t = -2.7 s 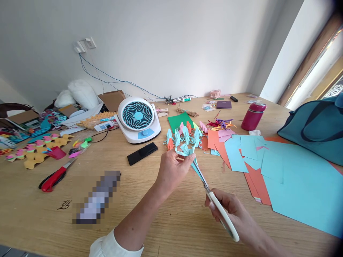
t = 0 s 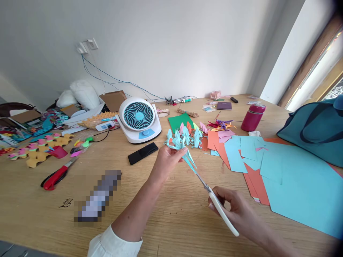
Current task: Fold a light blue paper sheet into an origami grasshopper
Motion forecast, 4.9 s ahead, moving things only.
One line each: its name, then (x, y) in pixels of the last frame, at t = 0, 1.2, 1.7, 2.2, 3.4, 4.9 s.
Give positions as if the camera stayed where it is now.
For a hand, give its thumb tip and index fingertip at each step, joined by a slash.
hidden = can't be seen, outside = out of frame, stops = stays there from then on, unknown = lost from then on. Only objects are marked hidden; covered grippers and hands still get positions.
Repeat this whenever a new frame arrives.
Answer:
light blue origami grasshopper: (183, 151) (198, 192) (200, 189) (195, 184) stops
white-handled scissors: (213, 198) (239, 180) stops
left hand: (190, 149)/(186, 150) (205, 198)/(195, 192) (205, 192)/(201, 193) (201, 184)/(195, 190) (205, 189)/(200, 192) (203, 188)/(200, 191)
right hand: (206, 202)/(214, 209) (199, 191)/(203, 199) (202, 188)/(204, 196) (206, 194)/(200, 191) (204, 185)/(207, 190) (203, 186)/(204, 194)

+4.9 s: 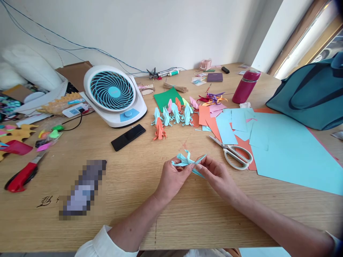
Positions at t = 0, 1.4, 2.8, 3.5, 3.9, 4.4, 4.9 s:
light blue origami grasshopper: (189, 163) (189, 162) (201, 156) stops
left hand: (196, 165)/(193, 168) (194, 166)/(192, 169) (194, 168)/(198, 168) (196, 171)/(202, 170) (196, 171)/(202, 171) (197, 169)/(199, 170) (198, 163)/(195, 166)
right hand: (197, 163)/(198, 170) (195, 165)/(199, 171) (202, 157)/(205, 165) (204, 157)/(205, 167) (206, 158)/(206, 166) (205, 159)/(204, 165) (203, 160)/(202, 164)

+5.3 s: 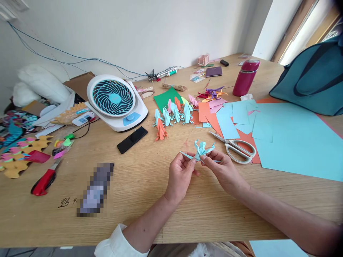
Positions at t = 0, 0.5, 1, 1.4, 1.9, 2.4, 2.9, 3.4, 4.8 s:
left hand: (197, 159)/(195, 158) (197, 159)/(194, 160) (200, 162)/(198, 161) (202, 164)/(198, 165) (196, 161)/(194, 166) (198, 161)/(194, 166) (197, 162)/(196, 166) stops
right hand: (199, 156)/(200, 160) (196, 162)/(200, 156) (197, 160)/(202, 158) (197, 162)/(200, 159) (199, 158)/(199, 158) (201, 158)/(198, 159) (201, 159)/(201, 159) (197, 165)/(203, 163) (196, 164)/(205, 165)

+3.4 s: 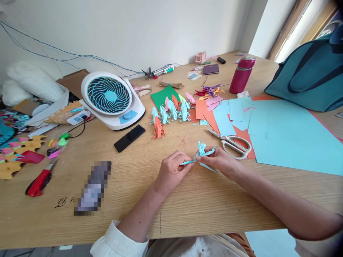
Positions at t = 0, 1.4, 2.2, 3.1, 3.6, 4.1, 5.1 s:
light blue origami grasshopper: (200, 153) (200, 153) (200, 153) (199, 153) (197, 153) (197, 158) (191, 162)
left hand: (194, 163)/(193, 164) (194, 161)/(192, 164) (197, 161)/(190, 165) (199, 162)/(192, 158) (200, 162)/(194, 155) (199, 169)/(193, 169) (202, 173)/(197, 169)

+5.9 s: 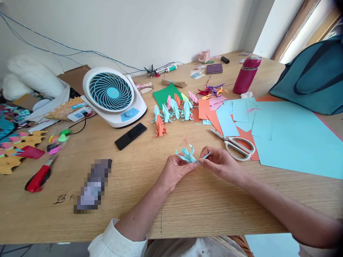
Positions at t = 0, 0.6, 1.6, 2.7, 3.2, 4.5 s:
light blue origami grasshopper: (189, 157) (185, 154) (184, 155) (184, 157) (183, 158) (178, 155)
left hand: (202, 164)/(196, 164) (197, 160)/(192, 162) (198, 160)/(195, 163) (200, 160)/(196, 162) (196, 159)/(195, 161) (193, 155)/(191, 161)
right hand: (198, 160)/(202, 163) (203, 154)/(202, 151) (204, 156)/(199, 158) (203, 159)/(199, 161) (200, 160)/(199, 160) (200, 163)/(194, 165)

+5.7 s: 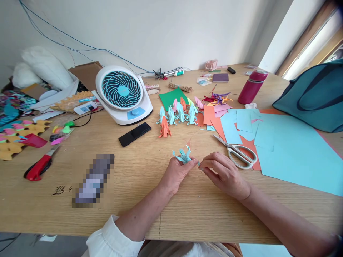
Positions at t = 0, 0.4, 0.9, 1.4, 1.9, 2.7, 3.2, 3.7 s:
right hand: (204, 167)/(201, 169) (201, 166)/(202, 168) (203, 168)/(201, 168) (205, 168)/(201, 168) (206, 168)/(200, 171) (202, 161)/(206, 160) (200, 165)/(204, 159) (202, 167)/(202, 157)

